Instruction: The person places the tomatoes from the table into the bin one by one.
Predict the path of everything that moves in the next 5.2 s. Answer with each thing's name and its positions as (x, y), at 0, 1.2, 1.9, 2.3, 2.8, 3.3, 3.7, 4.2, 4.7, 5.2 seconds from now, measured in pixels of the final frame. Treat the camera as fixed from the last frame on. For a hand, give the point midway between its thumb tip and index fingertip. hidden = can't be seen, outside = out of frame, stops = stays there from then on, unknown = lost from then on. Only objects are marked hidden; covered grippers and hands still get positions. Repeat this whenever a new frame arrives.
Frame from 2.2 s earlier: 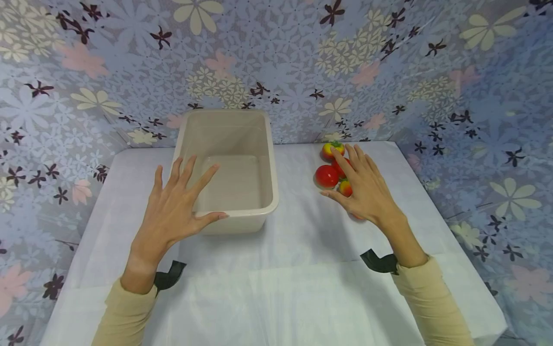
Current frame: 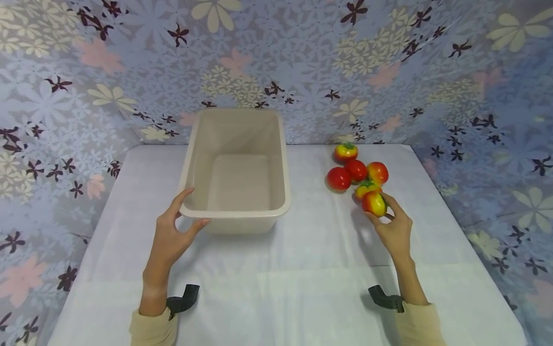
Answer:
red and yellow tomato: (374, 204) (270, 154) (260, 188) stops
red and yellow tomato: (365, 190) (365, 190) (365, 190) (365, 190) (365, 190) (371, 193) (371, 194) (376, 192) (372, 181) (339, 165)
right hand: (377, 201) (281, 155) (274, 163) (320, 164) (377, 186) (376, 192) (377, 193) (381, 190) (379, 179) (349, 165)

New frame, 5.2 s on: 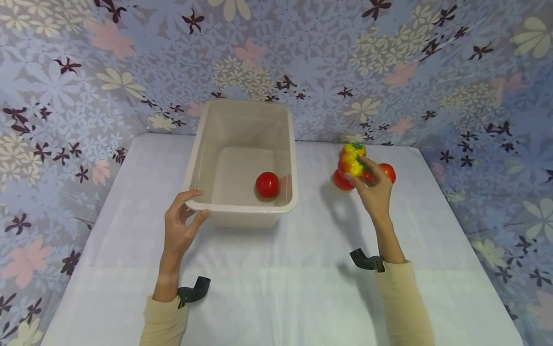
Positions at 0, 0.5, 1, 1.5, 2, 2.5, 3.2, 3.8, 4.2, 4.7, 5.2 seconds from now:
red and yellow tomato: (353, 165) (314, 150) (286, 149) (276, 154) (232, 199) stops
right hand: (359, 165) (325, 151) (299, 152) (287, 156) (294, 156) (313, 156) (370, 163) (368, 174) (364, 174) (358, 175) (351, 176)

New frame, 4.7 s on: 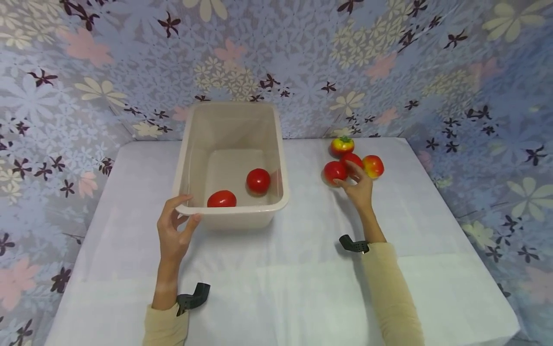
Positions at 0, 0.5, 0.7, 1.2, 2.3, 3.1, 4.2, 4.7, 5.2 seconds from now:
red and yellow tomato: (335, 173) (334, 172) (334, 172) (334, 172) (314, 153) (279, 145) (249, 197) stops
right hand: (347, 169) (340, 170) (341, 172) (342, 171) (325, 153) (295, 147) (284, 156) (290, 155) (303, 154)

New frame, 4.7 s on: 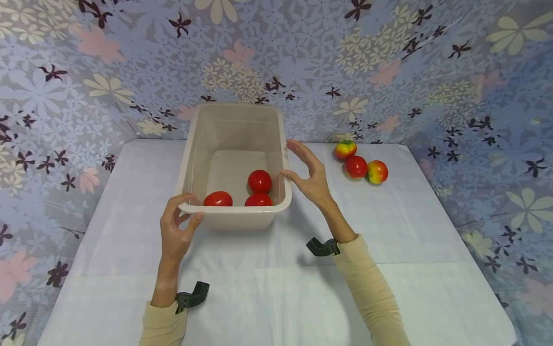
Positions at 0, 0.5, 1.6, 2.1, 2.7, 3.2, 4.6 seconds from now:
red and yellow tomato: (355, 167) (355, 167) (355, 167) (354, 166) (353, 169) (352, 169) (347, 151)
right hand: (294, 157) (306, 157) (363, 150) (361, 163) (360, 168) (359, 169) (357, 153)

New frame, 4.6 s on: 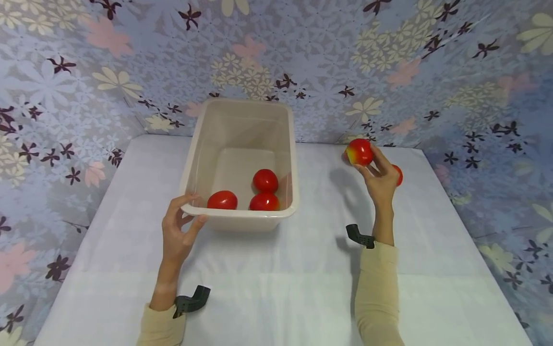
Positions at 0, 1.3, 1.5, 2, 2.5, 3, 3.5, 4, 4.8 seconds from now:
red and yellow tomato: (359, 153) (291, 158) (282, 163) (279, 166) (277, 168) (231, 183) stops
right hand: (370, 156) (309, 162) (299, 167) (294, 169) (292, 170) (292, 171) (317, 159) (370, 143) (398, 152)

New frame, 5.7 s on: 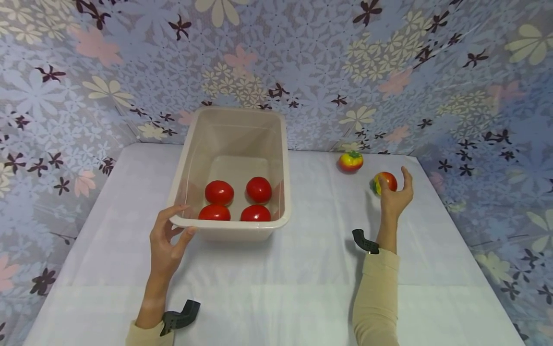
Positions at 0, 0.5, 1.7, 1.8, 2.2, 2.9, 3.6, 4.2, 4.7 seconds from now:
red and yellow tomato: (385, 184) (385, 184) (387, 186) (388, 186) (397, 178) (399, 160) (354, 152) (298, 161) (271, 176)
right hand: (398, 172) (397, 177) (394, 181) (394, 181) (401, 173) (398, 154) (353, 146) (312, 160) (289, 172)

